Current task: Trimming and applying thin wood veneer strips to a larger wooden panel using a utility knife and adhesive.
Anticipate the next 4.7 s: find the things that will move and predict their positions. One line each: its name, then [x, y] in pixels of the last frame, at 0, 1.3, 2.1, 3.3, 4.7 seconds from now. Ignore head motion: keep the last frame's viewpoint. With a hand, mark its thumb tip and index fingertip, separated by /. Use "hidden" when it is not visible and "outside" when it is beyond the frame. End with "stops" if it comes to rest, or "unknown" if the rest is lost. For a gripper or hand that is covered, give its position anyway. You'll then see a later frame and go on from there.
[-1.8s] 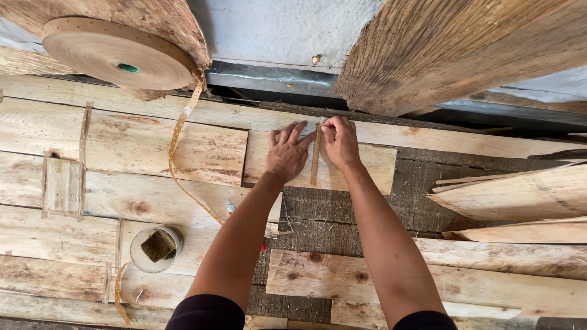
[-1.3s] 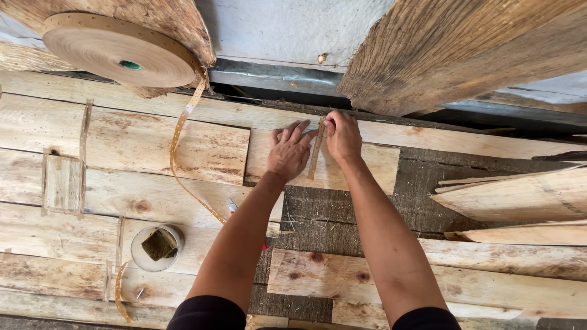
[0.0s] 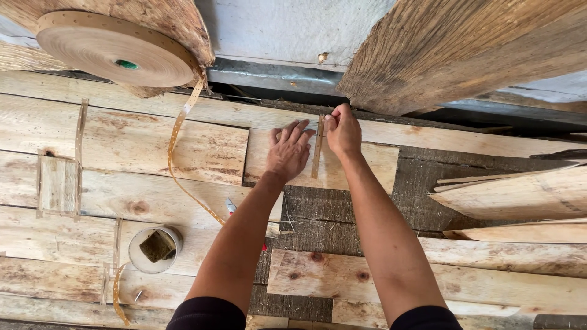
right hand: [326, 116]/[334, 116] [316, 128]/[332, 121] [316, 144]/[328, 128] [316, 124]/[329, 129] [315, 140]/[329, 133]

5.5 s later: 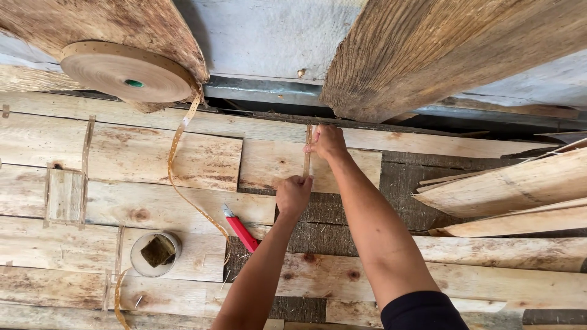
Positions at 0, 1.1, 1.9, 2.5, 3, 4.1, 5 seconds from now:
short strip of brown paper tape: [307, 156] [328, 199] [293, 213] [292, 226] [267, 235] [161, 243] [174, 234]
left hand: [311, 177]/[306, 187] [325, 208]/[325, 215] [292, 229]/[293, 237] [291, 240]/[292, 245] [265, 250]/[267, 252] [151, 259]/[154, 255] [159, 253]/[158, 254]
right hand: [303, 152]/[316, 142] [305, 155]/[319, 143] [318, 160]/[320, 144] [317, 203]/[317, 193] [281, 243]/[281, 233] [175, 256]/[196, 229] [168, 241]/[191, 222]

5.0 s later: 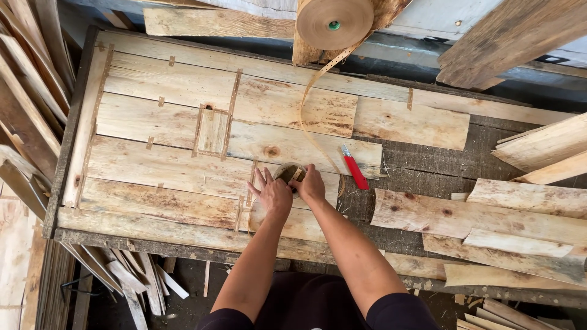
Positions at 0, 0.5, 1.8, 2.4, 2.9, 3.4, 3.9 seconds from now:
short strip of brown paper tape: [294, 176] [296, 175] [296, 171] [293, 178] [288, 188] [289, 189] [290, 184]
left hand: [285, 189]/[281, 192] [288, 189]/[283, 188] [298, 185]/[296, 187] [282, 180]/[281, 178] [280, 182]/[275, 181] [278, 183]/[270, 174] [280, 186]/[278, 189]
right hand: [288, 182]/[305, 169] [289, 181]/[306, 169] [310, 172]/[310, 172] [304, 187]/[305, 188] [303, 193]/[305, 191] [304, 191]/[305, 190] [303, 185]/[305, 182]

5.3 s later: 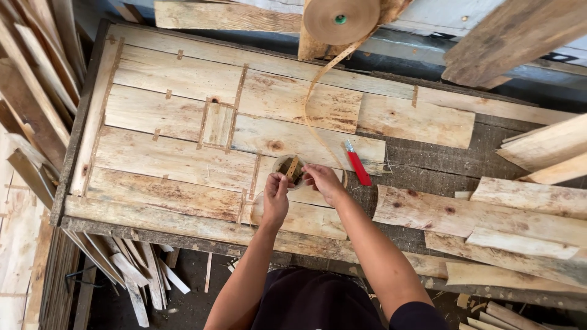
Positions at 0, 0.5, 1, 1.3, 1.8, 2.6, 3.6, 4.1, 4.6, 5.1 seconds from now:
short strip of brown paper tape: [292, 169] [318, 175] [340, 173] [358, 150] [364, 128] [360, 127] [359, 129] [360, 127] [364, 121] [364, 119]
left hand: [284, 177]/[287, 179] [312, 184]/[314, 186] [333, 188]/[333, 187] [339, 180]/[328, 172] [345, 136]/[340, 116] [348, 131]/[346, 110] [351, 118]/[346, 98] [351, 117]/[346, 100] [343, 115]/[347, 97] [342, 113]/[345, 93]
right hand: [307, 165]/[305, 170] [323, 172]/[320, 177] [346, 167]/[343, 169] [363, 151]/[361, 152] [367, 128]/[366, 130] [362, 126]/[362, 128] [361, 128]/[361, 130] [364, 124]/[363, 127] [368, 118]/[365, 122] [368, 118]/[365, 121]

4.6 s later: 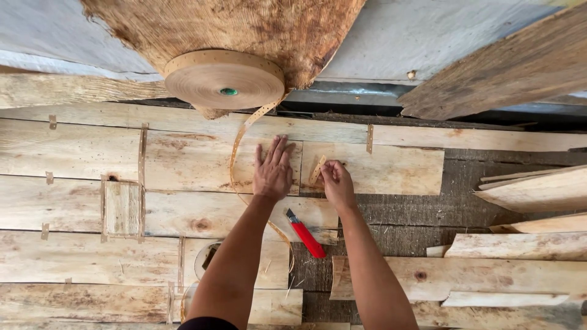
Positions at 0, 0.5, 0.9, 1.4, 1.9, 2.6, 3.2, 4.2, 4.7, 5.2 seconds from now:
short strip of brown paper tape: [317, 170] [317, 167] [315, 168] [305, 150] stops
right hand: [322, 166]/[320, 169] [322, 166]/[320, 170] [320, 169]/[317, 171] [307, 144]/[306, 151] [305, 143]/[307, 150] [305, 143]/[304, 151] [306, 143]/[304, 150] [307, 146]/[304, 152] [306, 137]/[313, 145] [300, 137]/[313, 145]

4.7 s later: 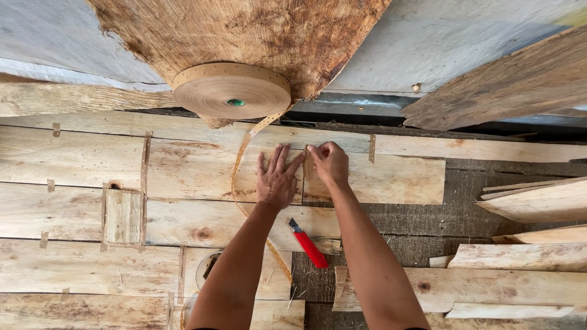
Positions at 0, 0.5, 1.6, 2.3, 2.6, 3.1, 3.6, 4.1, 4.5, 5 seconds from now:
right hand: [310, 148]/[316, 155] [304, 147]/[316, 155] [301, 148]/[316, 156] [304, 148]/[317, 156] [302, 150]/[317, 157] [303, 151]/[318, 156] [302, 146]/[317, 155] [302, 156]/[320, 158] [301, 158]/[320, 157] [304, 162]/[320, 154]

